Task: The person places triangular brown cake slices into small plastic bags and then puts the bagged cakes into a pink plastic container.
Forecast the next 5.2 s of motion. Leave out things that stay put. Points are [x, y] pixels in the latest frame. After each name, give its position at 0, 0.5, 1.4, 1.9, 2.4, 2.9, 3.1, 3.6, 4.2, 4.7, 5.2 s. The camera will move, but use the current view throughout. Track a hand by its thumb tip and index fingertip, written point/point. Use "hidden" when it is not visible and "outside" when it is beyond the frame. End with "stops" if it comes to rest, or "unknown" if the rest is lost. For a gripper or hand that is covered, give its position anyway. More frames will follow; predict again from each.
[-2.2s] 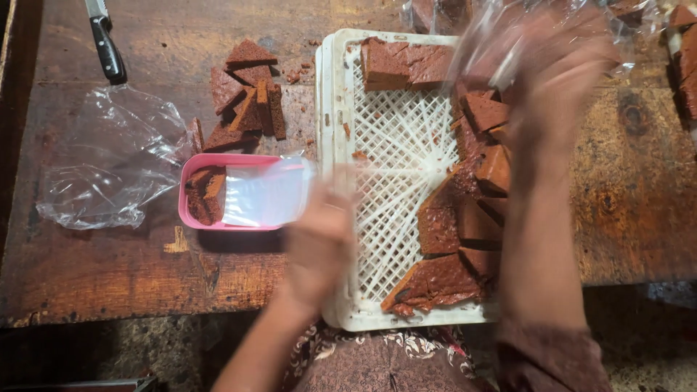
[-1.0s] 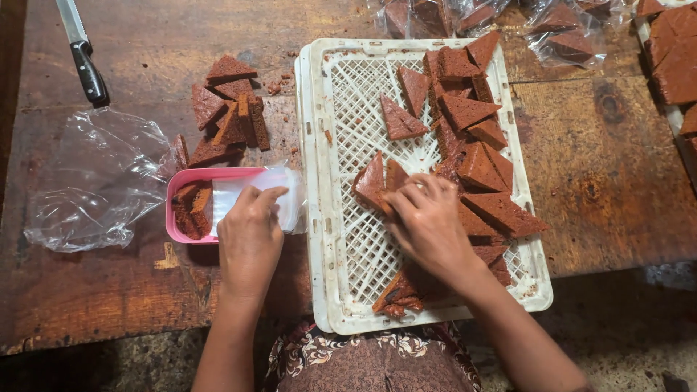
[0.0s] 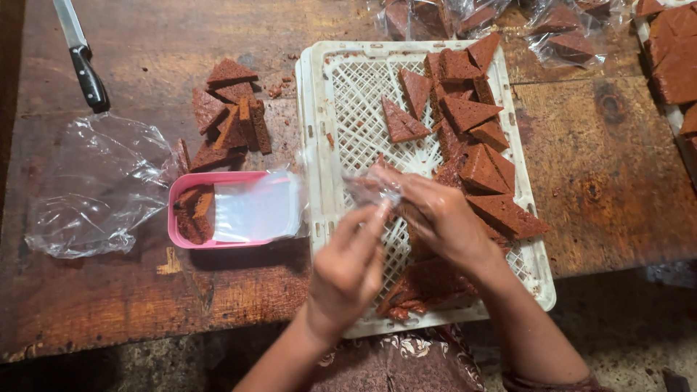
triangular cake slice: [372, 192] [380, 242] hidden hidden hidden hidden hidden hidden hidden hidden hidden
triangular cake slice: [414, 90] [414, 90] [414, 90] [428, 161] [389, 227] [382, 224] [379, 221] [336, 176] hidden hidden hidden
triangular cake slice: [401, 124] [401, 124] [401, 124] [401, 124] [401, 124] [401, 124] [401, 124] [401, 124] [401, 124] [405, 173] [389, 234]
small clear plastic bag: [372, 191] [346, 202] hidden hidden hidden hidden hidden hidden hidden hidden hidden
small clear plastic bag: hidden hidden hidden [275, 197] [377, 209] [375, 220] [376, 218] [365, 187] hidden hidden hidden
small clear plastic bag: hidden hidden hidden hidden hidden hidden hidden hidden hidden [277, 200] [375, 211]
left hand: [371, 238]/[386, 212] [350, 233]/[360, 201] [290, 217]/[281, 175] [271, 221]/[285, 200] [371, 245]/[386, 196] [348, 241]/[363, 189] [352, 235]/[361, 188] [378, 230]/[398, 202] [289, 215]/[282, 182] [267, 225]/[282, 195] [363, 253]/[376, 198]
right hand: [392, 207]/[379, 175] [394, 251]/[395, 242] [471, 44]/[479, 17] [438, 137]/[460, 119] [401, 247]/[409, 215] [396, 236]/[408, 224] [401, 240]/[410, 231] [377, 241]/[362, 218] [477, 88]/[510, 62] [425, 189]/[407, 163] [389, 253]/[396, 233]

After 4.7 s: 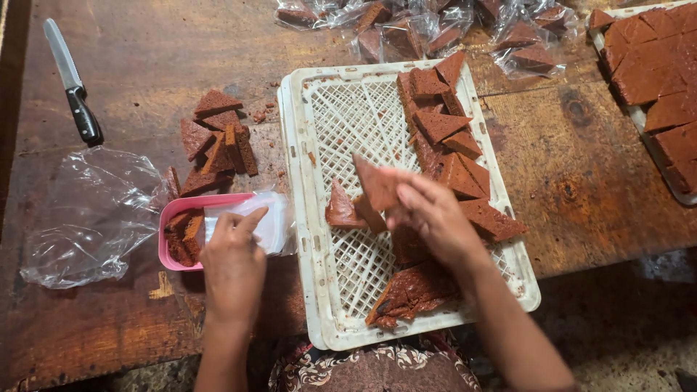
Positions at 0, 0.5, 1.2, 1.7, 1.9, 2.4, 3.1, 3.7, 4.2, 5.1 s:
triangular cake slice: [377, 183] [365, 242] [361, 256] hidden hidden hidden hidden hidden hidden hidden
triangular cake slice: [342, 209] [342, 209] [342, 209] [342, 209] [342, 209] [330, 194] [407, 214] hidden hidden hidden
triangular cake slice: hidden [378, 201] [378, 201] [378, 201] [378, 201] [378, 201] [378, 201] [378, 201] [333, 231] [487, 44]
small clear plastic bag: [259, 218] [351, 221] [359, 245] hidden hidden hidden hidden hidden hidden hidden
small clear plastic bag: hidden hidden hidden hidden [263, 217] [266, 222] [402, 216] hidden hidden hidden
small clear plastic bag: hidden hidden hidden hidden hidden hidden hidden [263, 221] [265, 217] [500, 40]
left hand: [251, 242]/[264, 212] [344, 263]/[349, 209] [338, 244]/[350, 209] [264, 219]/[257, 216] [251, 224]/[259, 215] [253, 235]/[263, 211] [351, 252]/[383, 224] [253, 227]/[255, 222] [258, 234]/[266, 213] [274, 232]/[263, 187]
right hand: [395, 197]/[379, 174] [367, 260]/[372, 240] [384, 254]/[377, 255] [351, 219]/[363, 202] [348, 224]/[356, 206] [341, 211]/[348, 198] [429, 173]/[417, 179] [393, 196]/[387, 188] [352, 236]/[350, 220] [472, 45]/[498, 19]

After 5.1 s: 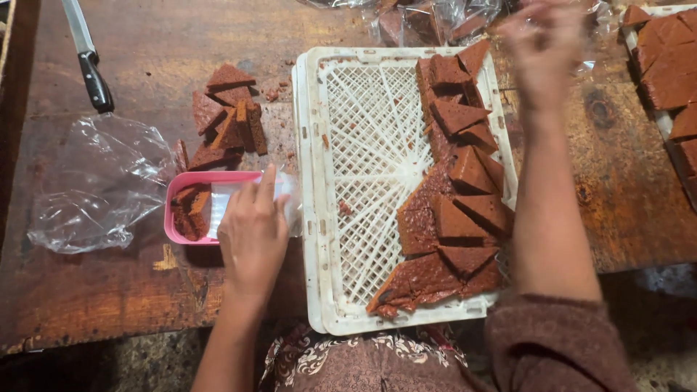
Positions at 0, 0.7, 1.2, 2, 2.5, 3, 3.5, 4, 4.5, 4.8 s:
triangular cake slice: hidden hidden hidden [372, 207] [476, 44] hidden hidden hidden hidden hidden
triangular cake slice: hidden [351, 147] [351, 147] [351, 147] [351, 147] [343, 152] [348, 170] hidden hidden hidden
triangular cake slice: [474, 57] [474, 57] [474, 57] [474, 57] [474, 57] [474, 57] [474, 57] [459, 67] [401, 123] [390, 135]
small clear plastic bag: hidden [273, 198] [276, 194] [365, 203] [469, 41] hidden hidden hidden hidden hidden
small clear plastic bag: hidden hidden hidden hidden hidden [262, 200] [357, 194] hidden hidden hidden
left hand: [282, 213]/[274, 166] [265, 207]/[278, 196] [275, 222]/[290, 190] [355, 235]/[372, 179] [288, 205]/[289, 181] [260, 209]/[260, 201] [368, 234]/[379, 195] [252, 224]/[269, 194] [254, 219]/[265, 199] [259, 222]/[265, 203]
right hand: [503, 31]/[534, 4] [375, 216]/[370, 189] [402, 242]/[388, 218] [379, 224]/[390, 208] [477, 70]/[485, 60] [350, 165]/[341, 141] [366, 198]/[369, 180] [457, 70]/[460, 67] [414, 96]/[417, 95] [376, 124]/[381, 123]

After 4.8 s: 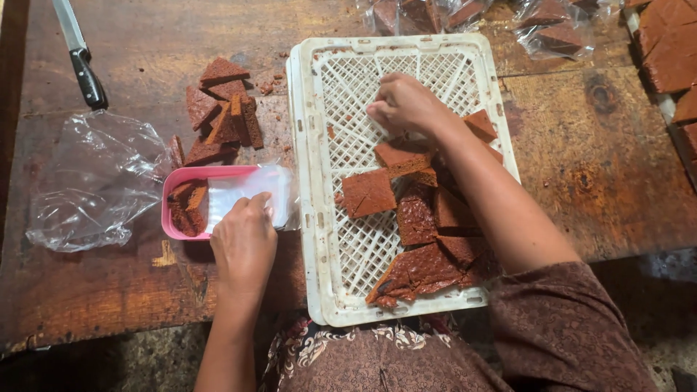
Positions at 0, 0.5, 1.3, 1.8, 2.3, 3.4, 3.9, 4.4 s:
triangular cake slice: [390, 125] [370, 160] hidden hidden hidden hidden hidden hidden
triangular cake slice: [480, 124] [480, 124] [472, 117] [447, 175] [385, 234] hidden hidden hidden
triangular cake slice: hidden hidden hidden hidden hidden hidden [460, 129] [439, 184]
small clear plastic bag: [267, 194] [268, 168] hidden hidden hidden hidden hidden hidden
left hand: [259, 215]/[265, 196] [296, 210]/[306, 170] [273, 204]/[273, 171] [266, 189]/[258, 182] [313, 220]/[327, 180] [293, 196]/[283, 164] [289, 207]/[276, 185] [262, 210]/[262, 204]
right hand: [376, 115]/[381, 114] [381, 161]/[368, 150] [490, 140]/[467, 115] [447, 180]/[455, 162] [390, 245]/[390, 210] [544, 86]/[581, 40] [462, 138]/[464, 119] [453, 202]/[449, 179]

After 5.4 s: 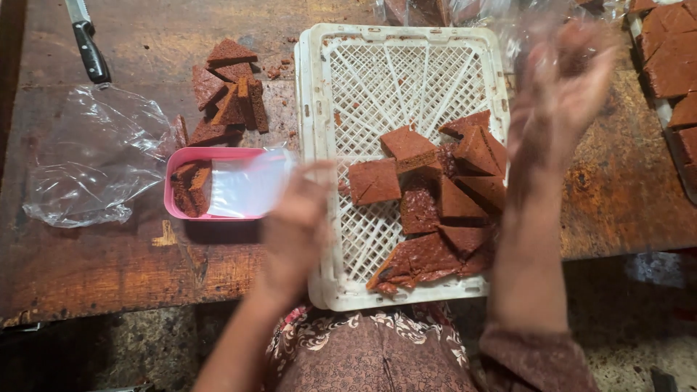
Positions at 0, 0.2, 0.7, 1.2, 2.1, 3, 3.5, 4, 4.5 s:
triangular cake slice: [403, 143] [397, 138] [401, 152] [437, 154] [534, 53] hidden hidden hidden hidden
triangular cake slice: hidden hidden hidden hidden [403, 148] [376, 186] [411, 172] [372, 210] [513, 51]
small clear plastic bag: hidden hidden [276, 177] [272, 171] [536, 47] hidden hidden hidden hidden
small clear plastic bag: hidden hidden hidden hidden hidden [277, 174] [244, 200] [365, 203] [524, 45]
left hand: [321, 201]/[354, 166] [281, 195]/[281, 163] [265, 190]/[277, 181] [272, 206]/[285, 178] [278, 189]/[288, 147] [281, 197]/[282, 185] [256, 198]/[271, 183] [337, 210]/[365, 186] [288, 186]/[276, 150]
right hand: [510, 58]/[526, 72] [395, 131]/[410, 133] [393, 164]/[409, 137] [436, 178]/[449, 138] [477, 86]/[512, 54] [397, 206]/[384, 175] [420, 192]/[411, 158] [365, 230]/[370, 197] [488, 69]/[517, 44]

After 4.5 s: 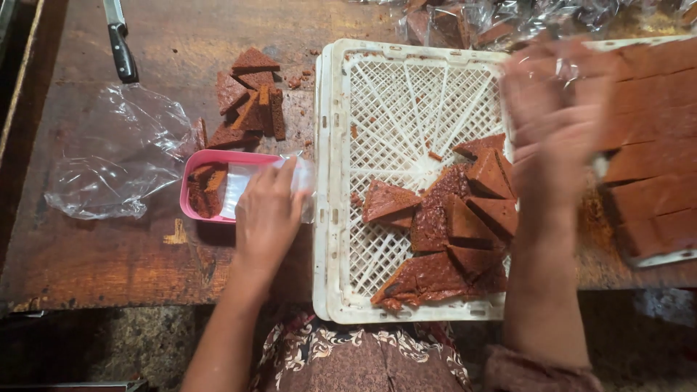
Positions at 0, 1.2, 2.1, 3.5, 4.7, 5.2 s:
triangular cake slice: [387, 201] [371, 163] hidden hidden hidden hidden
triangular cake slice: hidden hidden hidden [390, 218] [383, 214] [404, 206]
small clear plastic bag: [292, 177] [386, 167] hidden hidden hidden hidden
small clear plastic bag: hidden hidden [293, 175] [590, 44] hidden hidden
small clear plastic bag: hidden hidden hidden hidden [291, 164] [430, 231]
left hand: [301, 191]/[293, 154] [406, 231]/[430, 193] [286, 183]/[289, 165] [303, 192]/[319, 171] [305, 185]/[318, 176] [403, 253]/[436, 237]
right hand: [512, 92]/[542, 69] [383, 229]/[382, 200] [381, 214]/[387, 205] [534, 101]/[582, 69] [398, 239]/[391, 200] [432, 206]/[436, 194]

